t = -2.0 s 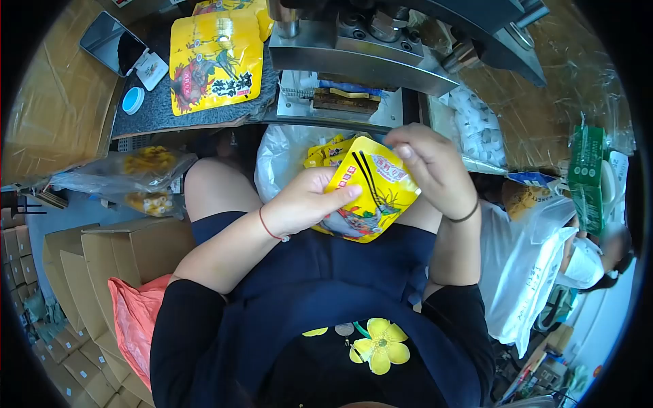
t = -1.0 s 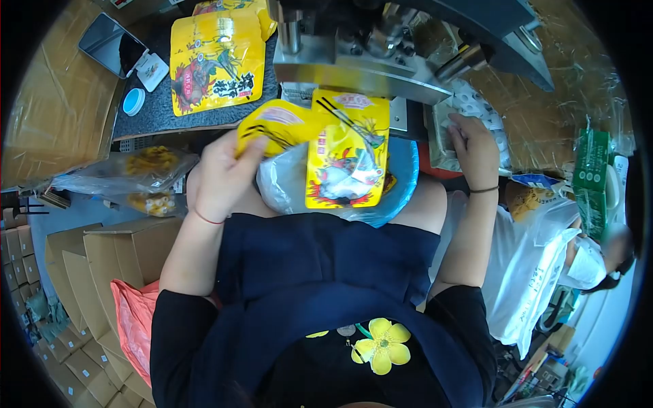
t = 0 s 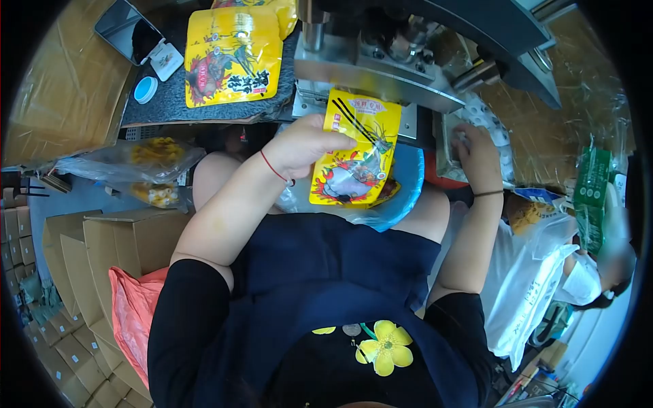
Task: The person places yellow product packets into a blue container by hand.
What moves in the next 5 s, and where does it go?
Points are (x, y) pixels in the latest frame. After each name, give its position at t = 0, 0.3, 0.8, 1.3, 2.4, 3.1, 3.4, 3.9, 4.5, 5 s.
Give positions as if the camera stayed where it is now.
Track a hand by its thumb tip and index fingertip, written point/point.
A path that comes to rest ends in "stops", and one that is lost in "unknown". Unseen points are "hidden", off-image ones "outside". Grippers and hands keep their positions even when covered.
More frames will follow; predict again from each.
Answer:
yellow printed pouch: (233, 57) (233, 57) (347, 160) (372, 187) (381, 184) hidden hidden hidden hidden hidden
yellow printed pouch: hidden hidden (236, 58) (236, 58) (350, 165) (358, 175) (348, 154) (345, 159) (345, 159) hidden
white plastic spout: (395, 144) (386, 134) (369, 117) hidden hidden hidden hidden hidden hidden hidden
white plastic spout: (461, 138) (475, 150) (414, 142) (401, 134) hidden hidden hidden hidden hidden hidden
white plastic spout: hidden hidden hidden hidden (425, 160) (449, 166) hidden hidden hidden hidden
left hand: (355, 143)/(365, 134) (257, 86)/(244, 56) (335, 173)/(328, 172) (367, 201)/(378, 187) (348, 164)/(353, 167) (354, 185)/(368, 172) (353, 152)/(363, 137) (234, 179)/(236, 171) (142, 179)/(142, 180) (148, 159)/(147, 155)
right hand: (457, 142)/(461, 129) (467, 146)/(476, 142) (407, 148)/(409, 142) (464, 134)/(470, 120) (420, 159)/(421, 151) (440, 164)/(443, 151) (405, 222)/(410, 221) (362, 158)/(365, 146) (357, 178)/(357, 169) (374, 207)/(368, 200)

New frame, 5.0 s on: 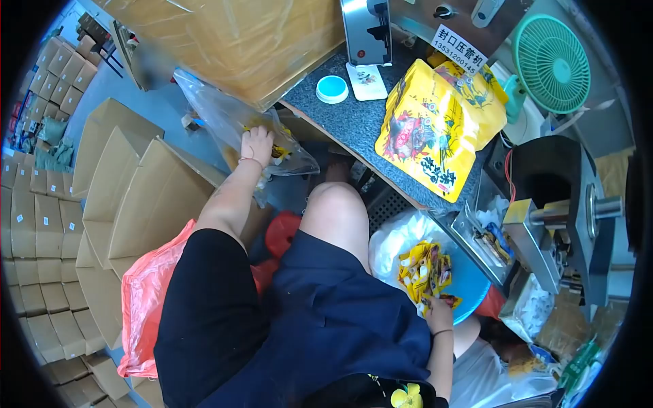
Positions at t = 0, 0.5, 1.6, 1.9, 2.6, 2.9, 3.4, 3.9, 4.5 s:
yellow printed pouch: hidden (241, 139) (243, 143) (243, 139) (440, 279) (473, 297) (473, 297) (473, 297) hidden
yellow printed pouch: (428, 135) (428, 135) (428, 135) (428, 135) (428, 135) (428, 135) (428, 135) (428, 135) (469, 299)
left hand: (267, 141)/(266, 135) (255, 149)/(254, 144) (261, 143)/(256, 144) (257, 138)/(253, 141) (406, 332)/(421, 326) unknown
right hand: (431, 308)/(428, 300) (426, 307)/(425, 300) (427, 306)/(425, 299) (427, 305)/(424, 298) (442, 311)/(441, 303) (476, 355)/(476, 347) (524, 304)/(531, 303) (532, 306)/(536, 301) (522, 316)/(527, 306)

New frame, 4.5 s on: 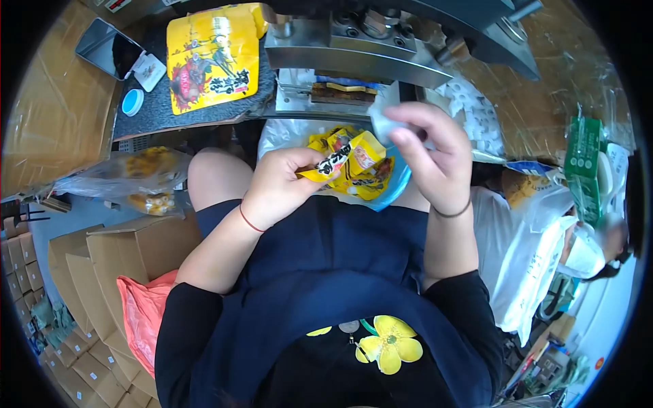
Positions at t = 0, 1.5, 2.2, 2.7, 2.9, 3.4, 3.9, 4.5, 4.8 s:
yellow printed pouch: (342, 160) (360, 139) hidden hidden hidden hidden hidden hidden hidden
yellow printed pouch: (213, 61) (332, 154) (339, 139) (341, 140) (341, 140) hidden hidden hidden hidden
yellow printed pouch: hidden (211, 63) (211, 63) (275, 116) (332, 148) (368, 182) (341, 137) (340, 139) hidden
yellow printed pouch: hidden hidden hidden (213, 61) (213, 61) (213, 61) (213, 61) (263, 112) (337, 164)
white plastic spout: (385, 118) (343, 102) hidden hidden hidden hidden hidden hidden hidden
white plastic spout: hidden (363, 116) (357, 106) (353, 100) (351, 97) hidden hidden hidden hidden
white plastic spout: hidden hidden (446, 114) (411, 126) (375, 112) (390, 138) hidden hidden hidden
white plastic spout: hidden hidden hidden hidden hidden hidden hidden (402, 130) (352, 117)
left hand: (333, 173)/(329, 169) (323, 164)/(317, 162) (336, 128)/(337, 114) (255, 125)/(260, 121) (321, 159)/(319, 157) (366, 177)/(370, 182) (339, 136)/(348, 125) (251, 125)/(256, 115) (339, 171)/(340, 171)
right hand: (391, 134)/(390, 118) (369, 125)/(368, 114) (447, 115)/(446, 104) (415, 125)/(413, 117) (377, 121)/(374, 115) (388, 140)/(392, 132) (448, 117)/(453, 109) (414, 132)/(407, 120) (363, 123)/(363, 115)

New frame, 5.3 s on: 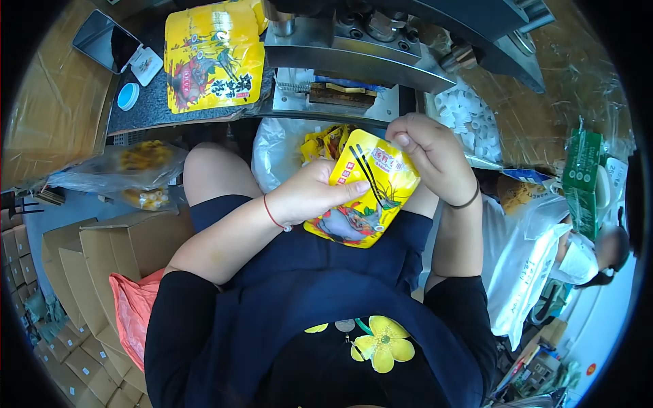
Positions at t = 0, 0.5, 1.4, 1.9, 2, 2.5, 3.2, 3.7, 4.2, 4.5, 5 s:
yellow printed pouch: (364, 190) (337, 142) (340, 163) hidden hidden hidden hidden hidden hidden hidden hidden
yellow printed pouch: (214, 59) (214, 59) (239, 112) (353, 166) (360, 177) (370, 191) (338, 144) (338, 144) hidden hidden hidden
yellow printed pouch: hidden hidden (220, 70) (220, 70) (220, 70) (220, 70) (220, 70) (308, 142) (368, 183) (352, 168) (340, 139)
white plastic spout: hidden (443, 123) (406, 139) (385, 169) (408, 155) (397, 158) hidden hidden hidden hidden hidden
white plastic spout: hidden hidden hidden hidden hidden hidden (450, 126) (373, 134) (396, 142) (388, 134) (373, 120)
left hand: (366, 189)/(372, 186) (333, 126)/(334, 114) (230, 134)/(232, 113) (346, 171)/(349, 166) (347, 171)/(348, 169) (364, 186)/(373, 185) (277, 103)/(246, 69) (293, 156)/(293, 147) (360, 187)/(369, 186) (349, 180)/(361, 164) (236, 90)/(225, 61)
right hand: (395, 138)/(393, 134) (442, 125)/(442, 116) (417, 134)/(412, 130) (390, 167)/(389, 157) (411, 147)/(411, 143) (400, 152)/(394, 142) (448, 126)/(450, 112) (381, 140)/(378, 129) (400, 133)/(401, 132) (443, 115)/(444, 99) (450, 123)/(454, 112)

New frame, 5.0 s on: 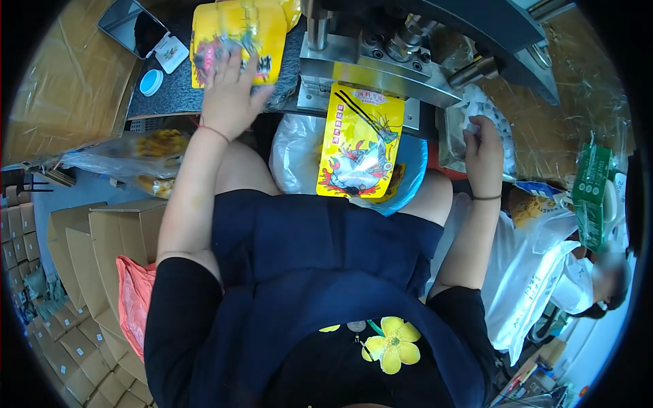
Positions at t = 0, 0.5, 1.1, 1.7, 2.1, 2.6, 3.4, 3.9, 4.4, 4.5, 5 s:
yellow printed pouch: (238, 46) (346, 141) (360, 139) (360, 143) hidden hidden hidden hidden hidden hidden hidden
yellow printed pouch: hidden (243, 43) (243, 43) (281, 108) (381, 174) (360, 141) (341, 148) stops
yellow printed pouch: hidden hidden hidden (241, 44) (241, 44) (241, 44) (323, 151) (381, 185) (389, 198) (393, 193) (391, 193)
white plastic spout: (397, 122) (383, 106) hidden hidden hidden hidden hidden hidden hidden hidden hidden
white plastic spout: (472, 126) (399, 121) hidden hidden hidden hidden hidden hidden hidden hidden hidden
white plastic spout: hidden hidden hidden (461, 144) (406, 135) (393, 117) (369, 89) hidden hidden hidden hidden
white plastic spout: hidden hidden hidden hidden hidden hidden (459, 124) (407, 140) (415, 152) (419, 148) (418, 155)
left hand: (262, 84)/(253, 55) (334, 154)/(332, 150) (358, 136)/(367, 127) (266, 119)/(270, 111) (367, 172)/(377, 176) (359, 137)/(367, 132) (314, 155)/(309, 151) (371, 186)/(370, 185) (381, 198)/(386, 197) stops
right hand: (467, 132)/(472, 121) (397, 126)/(397, 122) (460, 132)/(461, 115) (464, 140)/(472, 140) (416, 138)/(420, 137) (463, 133)/(461, 115) (462, 129)/(464, 116) (407, 145)/(412, 135) (417, 149)/(416, 148) (423, 142)/(422, 141) (420, 151)/(417, 142)

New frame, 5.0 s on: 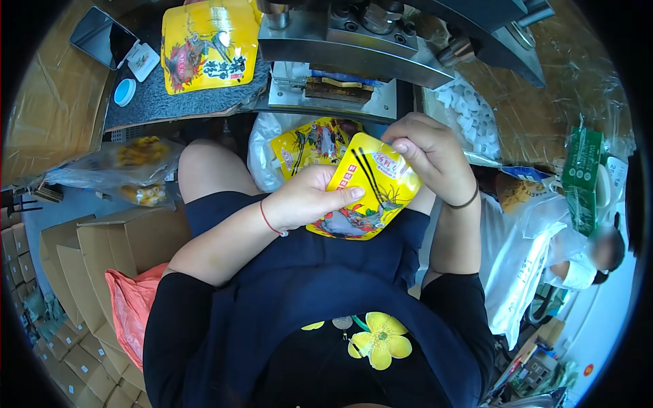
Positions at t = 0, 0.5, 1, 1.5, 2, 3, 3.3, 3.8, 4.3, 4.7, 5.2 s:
yellow printed pouch: (367, 188) (333, 136) (332, 136) hidden hidden hidden hidden hidden hidden hidden hidden
yellow printed pouch: (210, 47) (210, 47) (246, 98) (348, 180) (371, 197) (334, 138) (334, 138) hidden hidden hidden hidden
yellow printed pouch: hidden hidden (206, 47) (206, 47) (206, 47) (206, 47) (226, 107) (332, 160) (322, 162) (328, 175) (366, 233)
white plastic spout: hidden hidden (465, 108) (387, 142) (405, 152) hidden hidden hidden hidden hidden hidden
white plastic spout: hidden hidden hidden hidden hidden (423, 145) (431, 146) (362, 181) hidden hidden hidden
left hand: (359, 196)/(366, 191) (328, 122)/(327, 112) (228, 117)/(231, 109) (330, 177)/(341, 177) (355, 196)/(358, 199) (274, 82)/(253, 75) (233, 119)/(232, 104) (309, 178)/(312, 174) (315, 168)/(319, 164) (314, 185)/(315, 168) (347, 229)/(341, 230)
right hand: (395, 142)/(392, 133) (434, 100)/(436, 92) (461, 112)/(463, 102) (391, 145)/(387, 128) (412, 161)/(406, 143) (429, 143)/(422, 131) (433, 146)/(429, 137) (363, 185)/(360, 180) (364, 196)/(358, 195) (355, 198)/(353, 197) (384, 229)/(388, 219)

